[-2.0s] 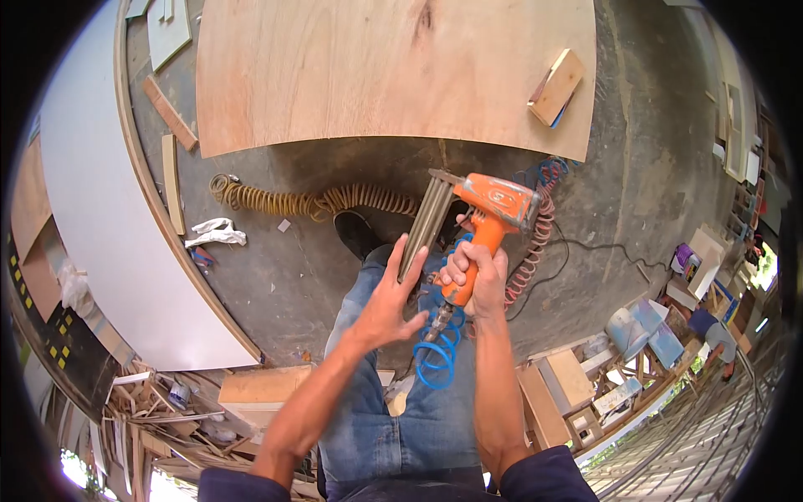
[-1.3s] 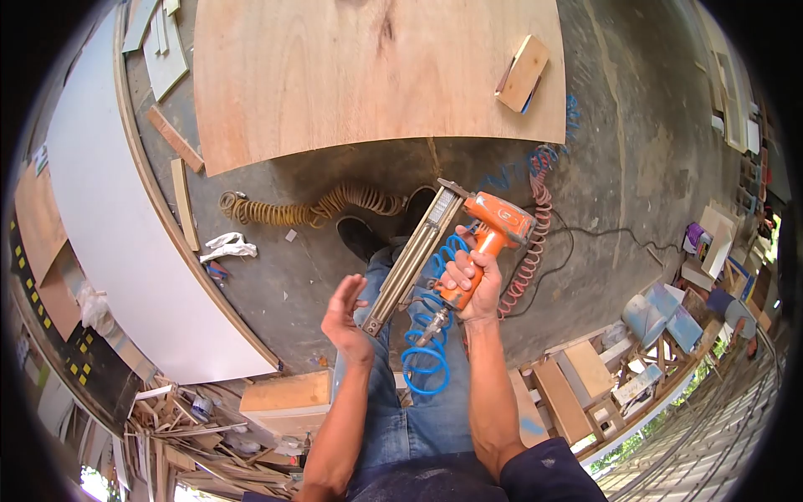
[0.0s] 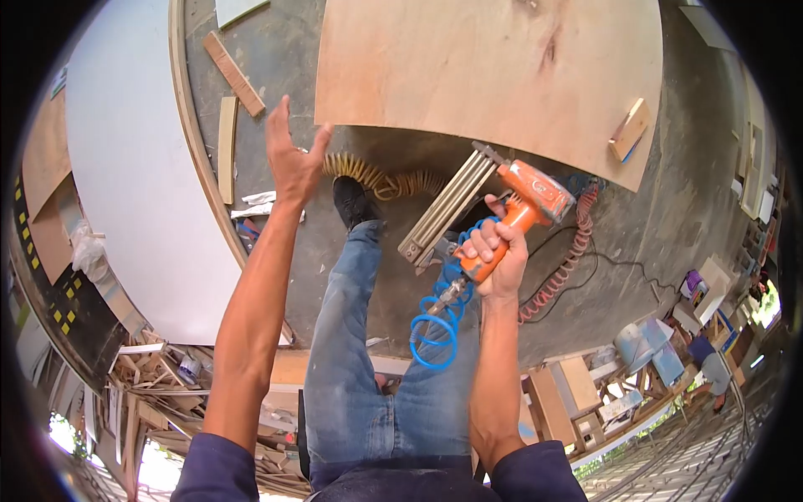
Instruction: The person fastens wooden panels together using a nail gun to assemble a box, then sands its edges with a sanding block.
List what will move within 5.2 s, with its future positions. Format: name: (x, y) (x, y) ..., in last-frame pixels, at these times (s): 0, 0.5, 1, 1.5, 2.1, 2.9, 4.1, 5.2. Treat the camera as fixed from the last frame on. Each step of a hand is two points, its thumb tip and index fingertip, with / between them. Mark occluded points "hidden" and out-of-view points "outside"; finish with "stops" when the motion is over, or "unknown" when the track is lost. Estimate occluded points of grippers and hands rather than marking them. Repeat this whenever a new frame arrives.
orange pneumatic nail gun: (514, 205) (495, 201) (489, 226) (492, 234) (488, 231) (491, 174) (476, 160) (414, 158)
left hand: (325, 126)/(288, 99) (322, 167)/(309, 148) (282, 180)/(317, 152) (383, 275)/(361, 194) (372, 278)/(383, 221) (347, 128)/(345, 80) stops
right hand: (499, 225)/(490, 199) (484, 222)/(473, 194) (468, 239)/(463, 212) (481, 246)/(475, 220) (470, 250)/(464, 219) (465, 200)/(466, 183) (453, 192)/(453, 181) (392, 188)/(396, 179)

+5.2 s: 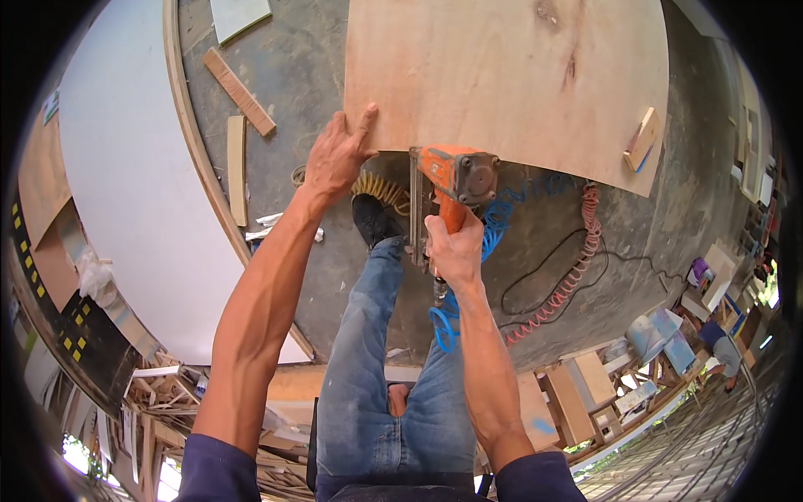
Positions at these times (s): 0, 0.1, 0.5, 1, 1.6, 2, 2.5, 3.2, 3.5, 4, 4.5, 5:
orange pneumatic nail gun: (452, 184) (445, 181) (446, 179) (406, 169) (410, 177) (413, 174) (511, 180) (543, 192) (517, 102) outside outside outside
left hand: (373, 152)/(376, 102) (372, 156)/(372, 106) (353, 134)/(364, 105) (352, 123)/(345, 119) (354, 127)/(347, 126) (354, 129)/(348, 126) (351, 76)/(347, 70) outside outside outside outside outside
right hand: (432, 216)/(434, 206) (428, 217)/(428, 209) (422, 215)/(420, 203) (390, 207)/(388, 192) (396, 216)/(399, 213) (402, 210)/(406, 199) (510, 210)/(523, 184) (538, 223)/(560, 198) (511, 136)/(543, 113) outside outside outside

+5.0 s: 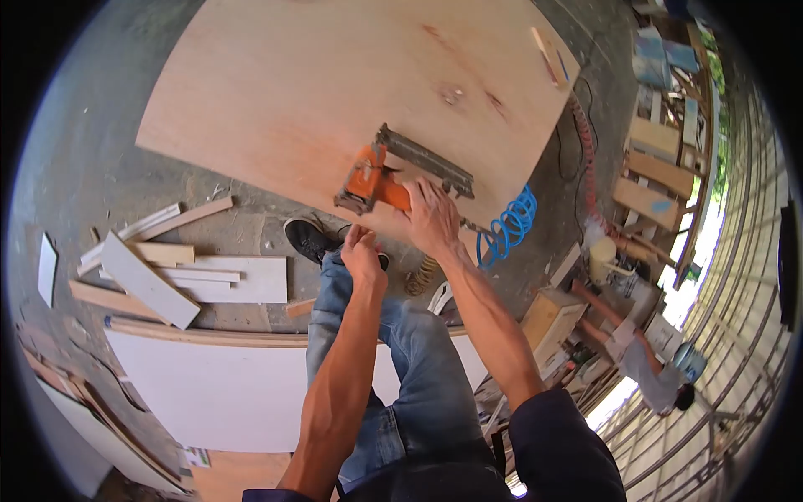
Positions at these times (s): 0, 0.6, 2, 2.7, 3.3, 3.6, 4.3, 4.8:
orange pneumatic nail gun: (383, 181) (486, 322) (509, 274) (530, 259) (530, 258) (527, 257) (507, 249) (502, 249)
left hand: (372, 233)/(363, 220) (424, 234)/(419, 233) (470, 222)/(490, 210) (422, 204)/(447, 186) (421, 205)/(446, 186) (422, 206)/(449, 187) (428, 208)/(452, 189) (429, 209)/(453, 189)
right hand: (399, 210)/(406, 184) (474, 334)/(473, 336) (500, 288)/(498, 283) (515, 272)/(511, 276) (517, 273)/(512, 277) (513, 273)/(509, 274) (494, 266)/(492, 264) (488, 268)/(486, 267)

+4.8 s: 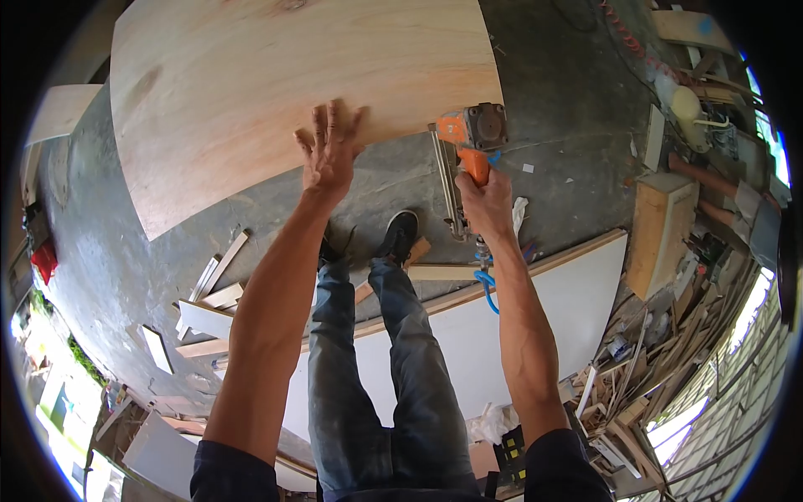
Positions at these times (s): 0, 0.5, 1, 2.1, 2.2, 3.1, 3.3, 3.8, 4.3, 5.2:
orange pneumatic nail gun: (469, 141) (445, 150) (413, 151) (373, 165) (354, 168) (327, 175) (323, 175) (281, 189) (281, 188) (234, 203)
left hand: (357, 148)/(361, 111) (338, 155)/(339, 120) (285, 173)/(282, 141) (286, 175)/(277, 142) (279, 176)/(268, 143) (275, 179)/(262, 146) (275, 179)/(262, 147) (219, 204)/(205, 175) (217, 205)/(203, 177) (200, 215)/(182, 190)
right hand: (460, 176)/(462, 176) (434, 188)/(432, 179) (404, 188)/(406, 184) (366, 204)/(368, 203) (350, 205)/(354, 203) (323, 214)/(329, 208) (321, 212)/(329, 207) (281, 226)/(286, 219) (281, 225)/(288, 217) (239, 237)/(243, 228)

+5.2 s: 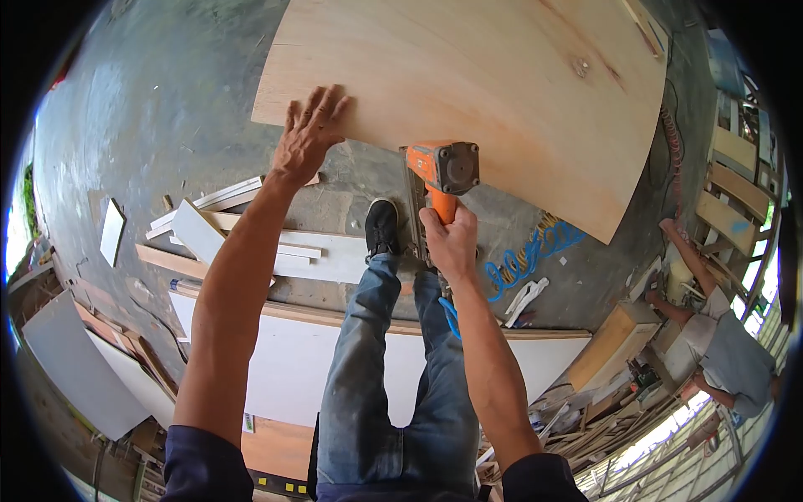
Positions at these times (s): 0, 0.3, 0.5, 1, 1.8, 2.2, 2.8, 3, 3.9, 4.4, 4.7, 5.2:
orange pneumatic nail gun: (440, 174) (426, 165) (427, 166) (429, 164) (410, 157) (370, 140) (366, 134) (355, 132) (295, 114) (289, 109) (298, 113) (327, 127)
left hand: (339, 138)/(352, 99) (315, 130)/(321, 92) unknown
right hand: (426, 210)/(428, 202) (414, 201)/(421, 197) (413, 202)/(421, 196) (413, 200)/(421, 197) (399, 195)/(407, 189) (364, 178)/(369, 167) (360, 174)/(370, 172) (352, 172)/(363, 169) (297, 154)/(310, 148) (293, 148)/(309, 145) (298, 154)/(315, 150) (324, 164)/(337, 158)

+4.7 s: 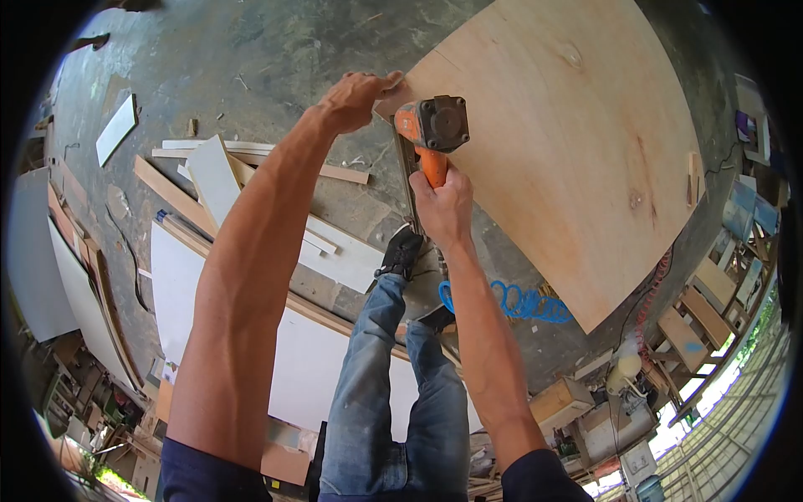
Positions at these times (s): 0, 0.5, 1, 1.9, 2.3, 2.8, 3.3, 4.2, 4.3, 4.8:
orange pneumatic nail gun: (429, 133) (449, 162) (452, 159) (514, 371) (548, 340) (551, 310) (535, 305) hidden hidden hidden
left hand: (356, 104)/(399, 75) (360, 103)/(400, 73) (358, 105)/(397, 77) (468, 251)/(492, 216) (562, 316)/(587, 297) (584, 311)/(598, 302) (572, 323)/(581, 316) (571, 321)/(569, 313) (572, 321)/(573, 313) (566, 323)/(549, 321)
right hand: (413, 174)/(424, 176) (432, 197)/(441, 195) (437, 195)/(447, 190) (505, 382)/(509, 382) (543, 350)/(544, 349) (540, 323)/(547, 321) (525, 315)/(526, 313) (681, 205)/(695, 205) (684, 191)/(699, 191) (698, 178)/(703, 181)

